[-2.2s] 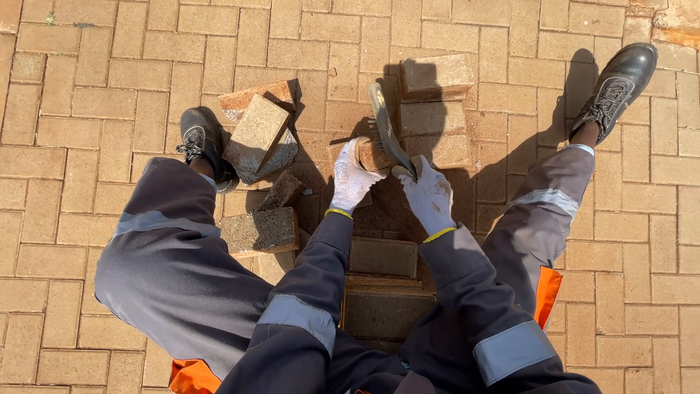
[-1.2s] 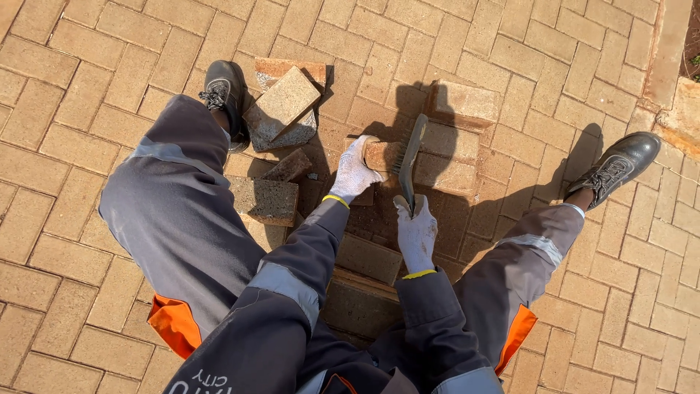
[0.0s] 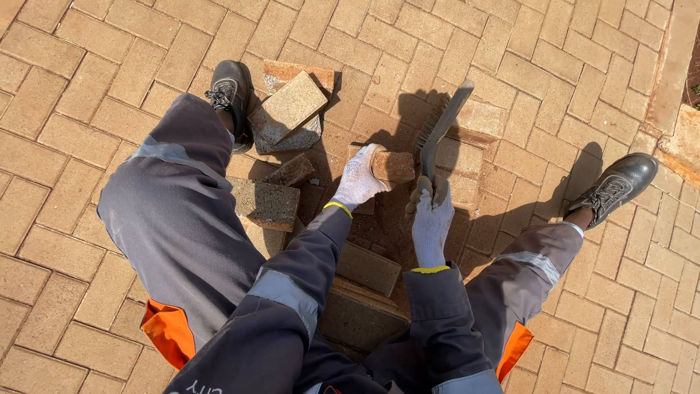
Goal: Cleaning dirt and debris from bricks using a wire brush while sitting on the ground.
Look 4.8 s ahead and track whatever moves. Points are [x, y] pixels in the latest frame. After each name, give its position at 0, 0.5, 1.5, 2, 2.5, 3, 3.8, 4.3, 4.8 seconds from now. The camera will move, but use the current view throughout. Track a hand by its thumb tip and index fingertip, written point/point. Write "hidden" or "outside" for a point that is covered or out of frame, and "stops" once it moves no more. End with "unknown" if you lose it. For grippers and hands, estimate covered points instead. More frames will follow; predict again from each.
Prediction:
wire brush: [440, 134] [455, 154] [433, 225] [431, 224] [402, 218] [384, 211] [414, 210] [422, 191] [425, 195]
reddish-brown dirty brick: [393, 167] [392, 165] [392, 158] [393, 155] [386, 153] [386, 155] [389, 156] [408, 168] [413, 173]
left hand: [393, 186]/[387, 153] [395, 174]/[390, 153] [395, 182]/[391, 148] [394, 178]/[389, 147] [391, 176]/[385, 145] [386, 177]/[385, 145] [391, 174]/[385, 143] [404, 190]/[403, 155] [406, 191]/[406, 158]
right hand: [425, 190]/[423, 185] [429, 182]/[435, 174] [410, 181]/[415, 175] [412, 193]/[403, 195] [404, 180]/[401, 173] [387, 190]/[388, 172] [425, 174]/[430, 173] [421, 193]/[430, 178] [424, 202]/[433, 189]

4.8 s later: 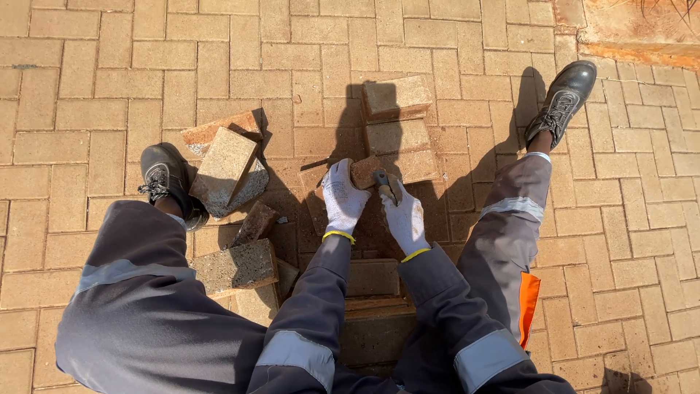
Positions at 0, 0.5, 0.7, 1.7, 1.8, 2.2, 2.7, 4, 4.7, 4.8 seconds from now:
wire brush: [386, 188] [389, 184] [380, 190] [390, 185] [391, 185] [392, 185] [402, 194] [353, 162] [384, 152] [372, 150]
reddish-brown dirty brick: [365, 173] [364, 171] [362, 173] [368, 175] [367, 177] [368, 178] [361, 176] [341, 176] [346, 180] [347, 180]
left hand: [367, 192]/[353, 162] [366, 192]/[353, 163] [366, 192]/[353, 166] [372, 194]/[358, 170] [369, 194]/[356, 171] [370, 196]/[356, 169] [368, 197]/[350, 167] [353, 195]/[335, 165] stops
right hand: [388, 195]/[391, 180] [388, 193]/[394, 181] [387, 197]/[391, 187] [386, 198]/[395, 187] [388, 199]/[396, 186] [389, 198]/[395, 186] [396, 191]/[398, 182] [386, 195]/[377, 184] [401, 185]/[399, 168] [398, 185]/[400, 170]

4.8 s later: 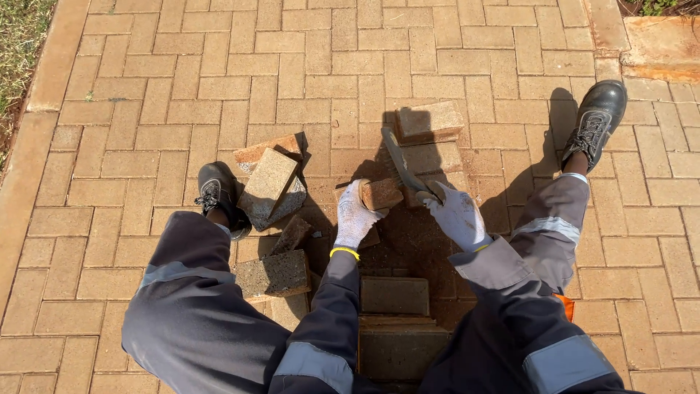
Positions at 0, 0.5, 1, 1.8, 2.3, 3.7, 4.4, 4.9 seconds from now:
wire brush: [405, 166] [384, 164] [400, 169] [378, 158] [429, 177] [370, 204] [383, 204] [352, 184]
reddish-brown dirty brick: [381, 195] [376, 193] [378, 192] [361, 203] [348, 205] [348, 208] [357, 205] [356, 207]
left hand: [388, 211]/[371, 179] [387, 208]/[369, 177] [389, 206]/[361, 173] [352, 168]/[331, 164] [373, 204]/[330, 177] [338, 220]/[341, 190] stops
right hand: [429, 200]/[432, 186] [410, 201]/[412, 193] [427, 198]/[433, 189] [374, 196]/[376, 192] [419, 209]/[422, 200] [369, 232]/[376, 223] [383, 233]/[386, 230] [371, 220]/[379, 211]

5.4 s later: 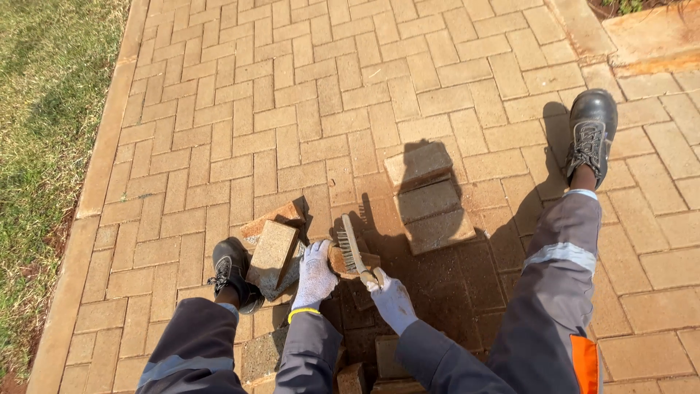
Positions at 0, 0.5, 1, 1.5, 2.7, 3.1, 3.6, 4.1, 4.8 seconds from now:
wire brush: [355, 252] [383, 253] [384, 260] [393, 262] [337, 252] [382, 242] [397, 251] [384, 247] [349, 244]
right hand: [379, 287]/[381, 285] [405, 279]/[405, 269] [398, 287]/[400, 269] [410, 281]/[408, 279] [368, 261]/[365, 264] [400, 280]/[401, 268] [402, 275]/[406, 269] [391, 279]/[399, 267] [376, 272]/[374, 267]

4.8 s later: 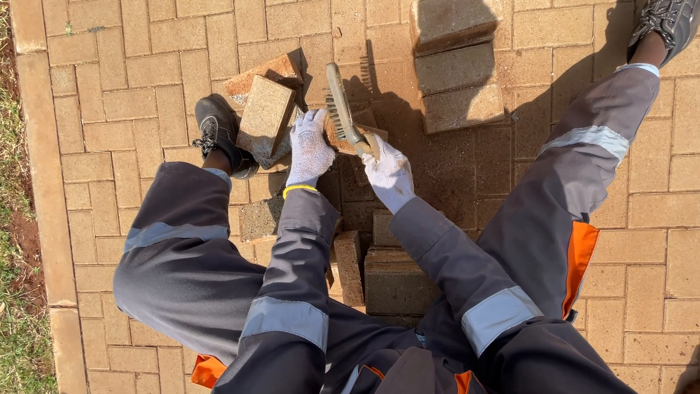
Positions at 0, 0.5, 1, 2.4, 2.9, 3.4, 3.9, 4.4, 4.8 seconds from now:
wire brush: [345, 112] [356, 115] [381, 128] [402, 143] [405, 139] [390, 152] [404, 152] [393, 99] [351, 91]
reddish-brown dirty brick: [352, 137] [357, 133] [352, 135] [356, 134] [344, 131] [331, 134] [317, 129] [350, 123] [346, 125]
left hand: [328, 148]/[330, 113] [330, 150]/[330, 113] [335, 151]/[332, 110] [332, 142]/[328, 103] [318, 142]/[311, 104] [339, 158]/[326, 122] [349, 138]/[331, 98] [361, 143]/[334, 108] [358, 134]/[337, 108]
right hand: [373, 147]/[371, 141] [375, 157]/[375, 152] [388, 168]/[395, 161] [411, 166]/[417, 158] [415, 161]/[419, 156] [400, 179]/[403, 176] [415, 176]/[416, 178] [407, 152]/[406, 133] [380, 130]/[384, 105]

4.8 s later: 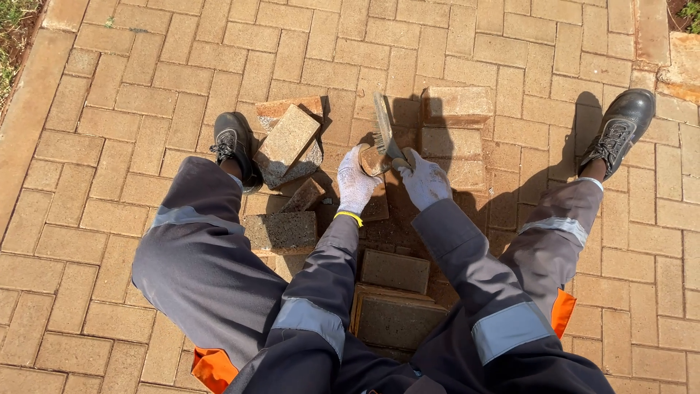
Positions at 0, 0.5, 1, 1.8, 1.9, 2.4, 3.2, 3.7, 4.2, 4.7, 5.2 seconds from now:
wire brush: [387, 134] [385, 131] [399, 134] [394, 125] [375, 137] [373, 143] [387, 141] [419, 127] [406, 130] [390, 122] [387, 121]
right hand: [405, 169]/[410, 151] [407, 167]/[412, 146] [405, 167]/[414, 153] [400, 164]/[402, 145] [397, 165]/[401, 147] [400, 172]/[409, 153] [400, 170]/[406, 155] [417, 166]/[425, 151] [410, 164]/[419, 147] [400, 164]/[405, 144] [401, 163]/[406, 142]

